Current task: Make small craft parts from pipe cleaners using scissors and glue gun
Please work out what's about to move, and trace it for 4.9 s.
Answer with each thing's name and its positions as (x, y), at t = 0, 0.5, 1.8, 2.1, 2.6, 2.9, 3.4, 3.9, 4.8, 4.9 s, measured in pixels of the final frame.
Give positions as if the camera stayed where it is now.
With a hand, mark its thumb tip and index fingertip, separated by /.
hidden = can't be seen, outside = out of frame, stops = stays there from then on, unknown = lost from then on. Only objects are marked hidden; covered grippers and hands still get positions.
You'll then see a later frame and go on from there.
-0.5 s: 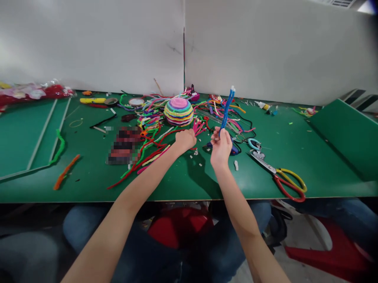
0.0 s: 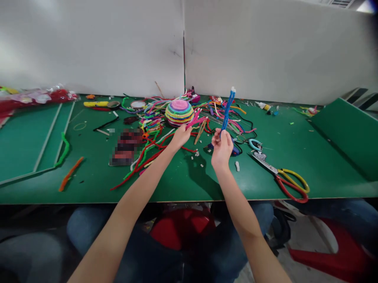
blue pipe cleaner bundle: (228, 110) (231, 111) (222, 110) (222, 113) (198, 119) (200, 120) (203, 123) (208, 142) stops
pink pipe cleaner bunch: (194, 122) (202, 133) (177, 112) (168, 112) (185, 118) (191, 122) (196, 124) (205, 143) stops
left hand: (190, 127)/(190, 130) (197, 140)/(194, 138) (187, 127)/(187, 125) (183, 121)/(186, 121) (197, 126)/(202, 130) (201, 133)/(206, 132) (201, 132)/(203, 136) (204, 148)/(197, 147) (176, 134)/(192, 139) (176, 134)/(192, 139)
right hand: (223, 130)/(217, 130) (226, 129)/(221, 130) (220, 129)/(214, 130) (211, 130)/(210, 130) (197, 137)/(198, 137) (200, 137)/(199, 137) (203, 139)/(200, 135) (188, 147)/(201, 125) (194, 138)/(195, 149) (189, 141)/(193, 152)

